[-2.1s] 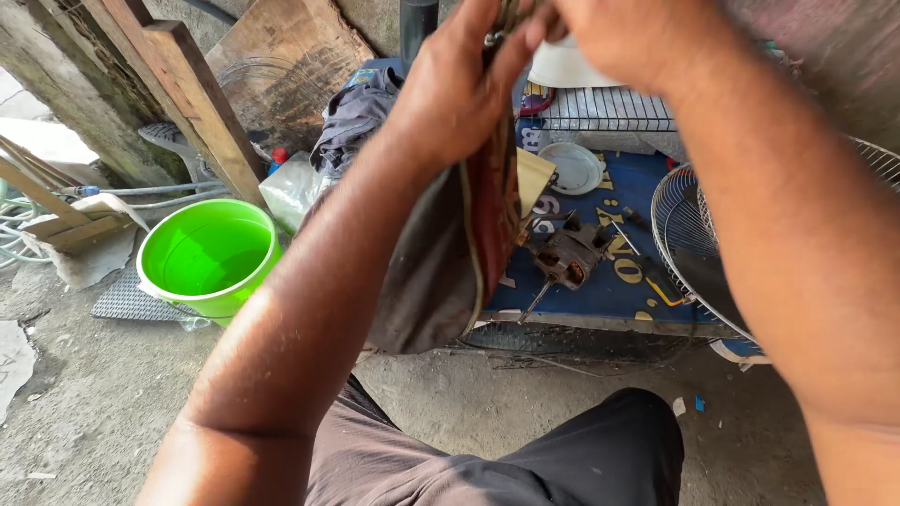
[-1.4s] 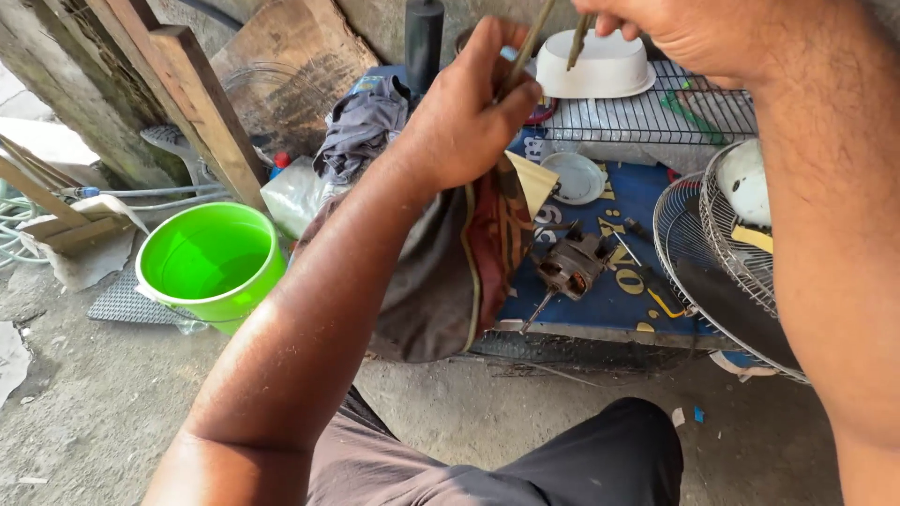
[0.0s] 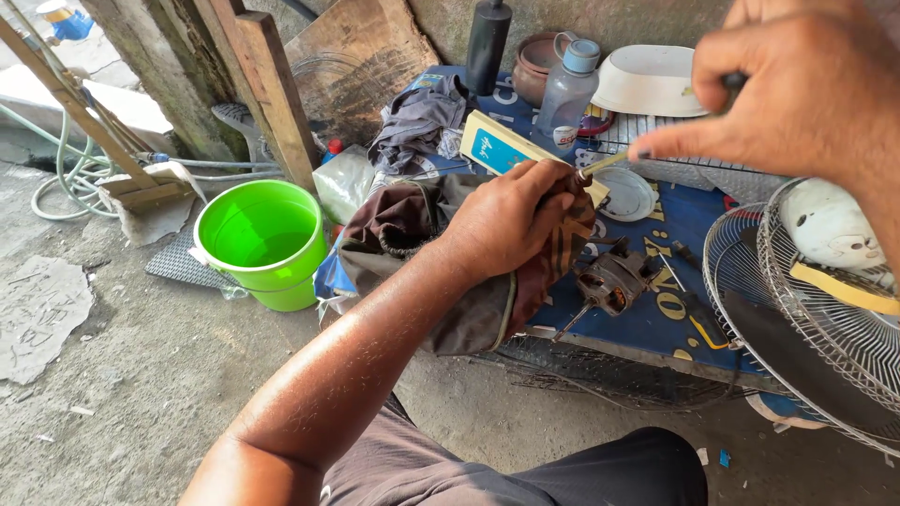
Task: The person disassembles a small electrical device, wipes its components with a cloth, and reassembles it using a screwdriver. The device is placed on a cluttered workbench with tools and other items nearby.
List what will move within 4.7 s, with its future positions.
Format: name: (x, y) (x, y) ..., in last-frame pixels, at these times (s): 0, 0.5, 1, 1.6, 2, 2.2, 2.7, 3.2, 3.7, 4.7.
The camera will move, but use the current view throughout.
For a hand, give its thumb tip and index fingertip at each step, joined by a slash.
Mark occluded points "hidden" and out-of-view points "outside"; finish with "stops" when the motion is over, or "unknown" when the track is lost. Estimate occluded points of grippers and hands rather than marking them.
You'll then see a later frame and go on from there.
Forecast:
dark brown and maroon drawstring bag: (429, 250) (438, 258) (436, 245) (449, 248) (478, 263) (454, 257) (456, 246) (466, 282) (454, 259) (446, 235)
left hand: (571, 204)/(567, 178) (577, 218)/(566, 211) (577, 231)/(577, 224) (594, 253)/(583, 244) (451, 237)/(435, 243) (387, 226)/(377, 220) (500, 278)/(499, 240) (512, 236)/(498, 231) (429, 258)/(427, 251) (519, 274)/(534, 259)
right hand: (654, 154)/(730, 109) (610, 229)/(628, 189) (606, 230)/(595, 208) (657, 232)/(660, 232) (783, 218)/(786, 228) (732, 251)/(735, 255) (664, 262)/(660, 255) (774, 161)/(751, 183) (745, 244)/(741, 264) (553, 272)/(568, 291)

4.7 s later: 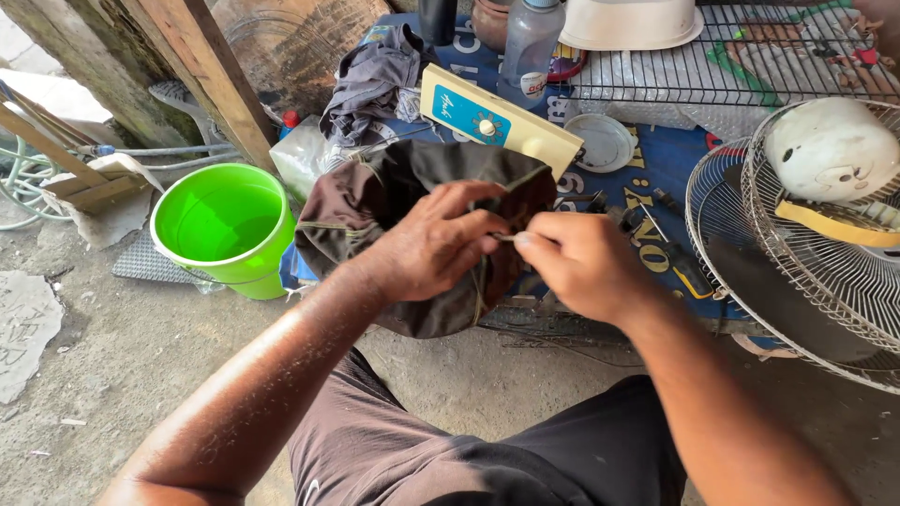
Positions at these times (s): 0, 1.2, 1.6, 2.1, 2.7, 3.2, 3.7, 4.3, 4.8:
dark brown and maroon drawstring bag: (408, 218) (433, 236) (423, 271) (418, 258) (428, 252) (424, 277) (431, 272) (408, 242) (411, 244)
left hand: (490, 251)/(504, 232) (363, 216)/(375, 170) (541, 237)/(559, 209) (399, 202)/(405, 189) (438, 267)/(459, 192) (478, 227)/(476, 212) (481, 241)/(483, 202) (540, 225)/(532, 208) (473, 236)/(484, 207)
right hand: (525, 244)/(544, 262) (628, 225)/(623, 240) (640, 228)/(631, 224) (684, 219)/(674, 221) (496, 266)/(509, 205) (525, 218)/(544, 218) (599, 207)/(612, 205) (653, 193)/(663, 196) (652, 163)/(653, 159)

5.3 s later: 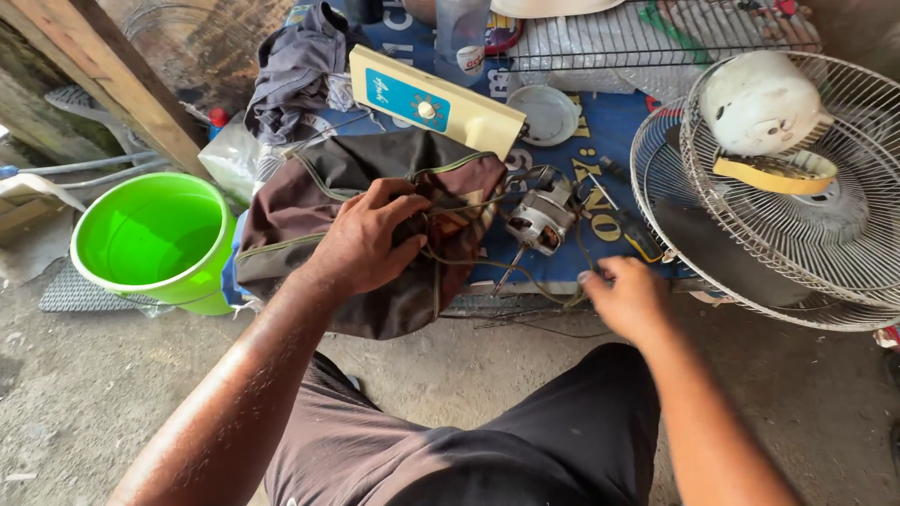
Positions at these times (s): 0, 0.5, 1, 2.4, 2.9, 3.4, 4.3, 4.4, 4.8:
left hand: (418, 242)/(423, 197) (429, 227)/(432, 198) (561, 251)/(579, 191) (632, 190)/(615, 182) (490, 204)/(481, 189) (491, 203)/(484, 187) (489, 230)/(487, 209) (490, 228)/(488, 207) (496, 205)/(490, 187)
right hand: (586, 273)/(597, 257) (868, 165)/(853, 177) (766, 254)/(754, 210) outside (814, 136)/(814, 124) (692, 214)/(704, 199) (501, 231)/(497, 195) (497, 227)/(486, 200) (503, 197)/(497, 178)

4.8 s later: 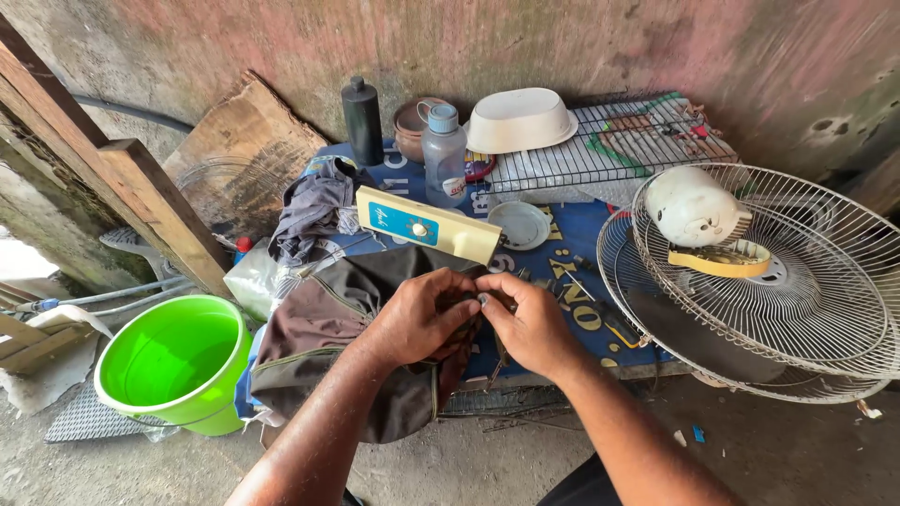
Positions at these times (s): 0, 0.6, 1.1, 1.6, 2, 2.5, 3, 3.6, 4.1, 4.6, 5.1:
dark brown and maroon drawstring bag: (352, 323) (378, 357) (386, 350) (363, 350) (377, 359) (363, 313) (362, 306) (374, 332) (377, 323) (375, 324) (363, 314)
cream fan base with attached motor: (429, 229) (429, 229) (429, 229) (429, 229) (429, 229) (429, 229) (429, 229) (429, 229) (431, 221) (458, 212) (425, 187)
left hand: (474, 307)/(469, 293) (430, 287)/(426, 274) (398, 329)/(382, 267) (324, 284)/(318, 261) (380, 294)/(362, 250) (406, 363)/(307, 294) (386, 322)/(311, 239) (363, 297)/(348, 260) (361, 296)/(345, 259) (362, 295)/(348, 267) (360, 288)/(351, 283)
right hand: (481, 300)/(475, 285) (496, 253)/(519, 249) (489, 217)/(496, 224) (365, 339)/(381, 255) (343, 311)/(347, 290) (361, 247)/(356, 257) (348, 225)/(337, 236) (400, 276)/(413, 282) (461, 235)/(468, 210) (490, 224)/(495, 212) (351, 220)/(335, 167)

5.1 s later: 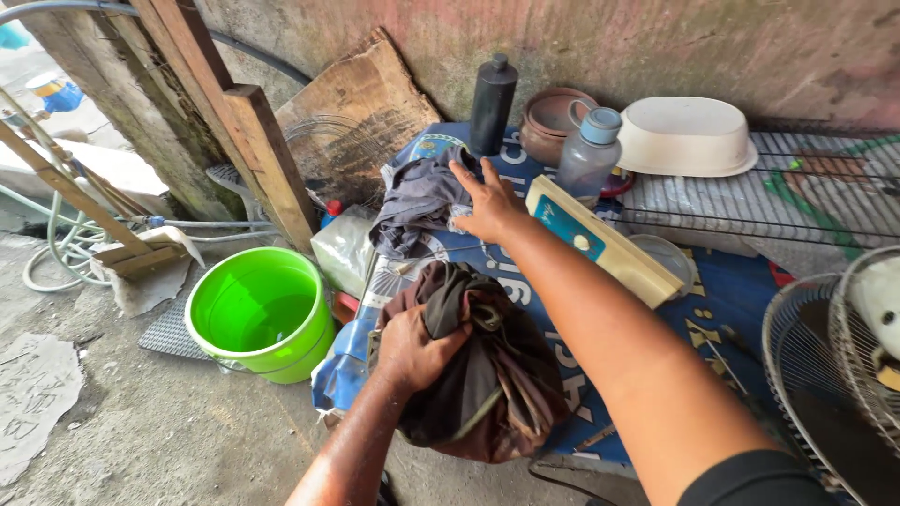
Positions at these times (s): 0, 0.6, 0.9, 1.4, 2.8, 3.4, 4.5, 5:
dark brown and maroon drawstring bag: (471, 368) (470, 358) (469, 348) (476, 358) (471, 208) stops
grey cloth: (422, 201) (432, 211) (455, 200) (611, 228) (522, 322) (507, 338) (515, 372) (542, 409)
left hand: (469, 327)/(456, 313) (460, 306)/(444, 280) (453, 297)/(444, 277) (441, 297)/(440, 285) (481, 314)/(470, 248) (459, 267)/(479, 254) (489, 264)/(490, 256) (490, 274)/(503, 278)
right hand: (459, 226)/(456, 163) (469, 209)/(481, 192) (504, 189)/(513, 180) (669, 220)/(661, 200) (557, 337)/(544, 298) (591, 325)/(586, 309) (625, 358)/(525, 338) (557, 404)/(526, 358)

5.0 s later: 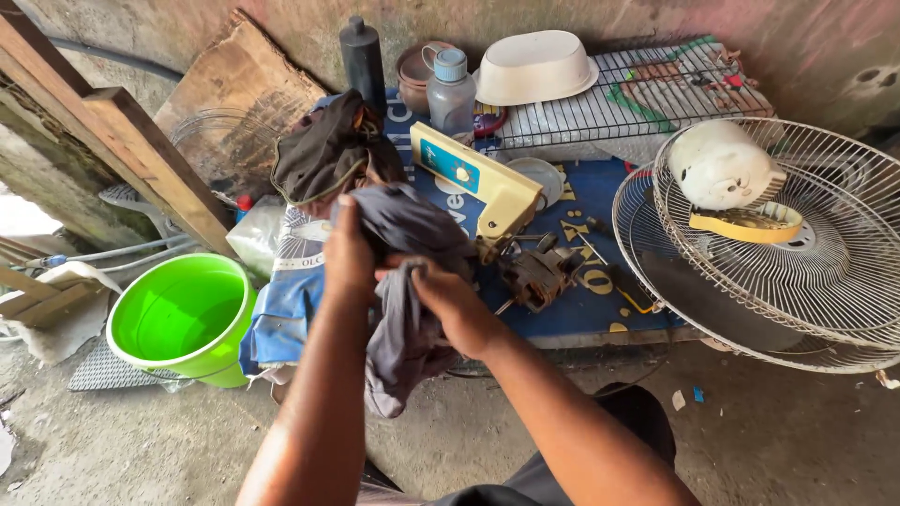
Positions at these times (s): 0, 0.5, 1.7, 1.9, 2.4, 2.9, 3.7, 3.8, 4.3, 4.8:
cream fan base with attached motor: (475, 174) (475, 174) (464, 171) (467, 142) (389, 77) (237, 165) (232, 257) (236, 256) (240, 273) (334, 264)
grey cloth: (411, 288) (443, 262) (617, 271) (614, 271) (598, 246) (567, 262) (563, 253) stops
left hand: (362, 203)/(381, 208) (500, 312)/(490, 269) (512, 190)/(501, 212) (518, 181)/(501, 199) (449, 122)/(434, 120) (343, 168)/(332, 156) (389, 288)/(389, 270) (386, 299)/(396, 281) (384, 310)/(387, 284) (404, 264)/(404, 233)
right hand: (419, 279)/(398, 258) (509, 228)/(490, 219) (589, 278)/(596, 261) (596, 276)/(603, 258) (616, 215)/(628, 195) (543, 225)/(560, 215) (487, 312)/(499, 260) (487, 324)/(497, 267) (483, 336)/(484, 289) (503, 249)/(507, 211)

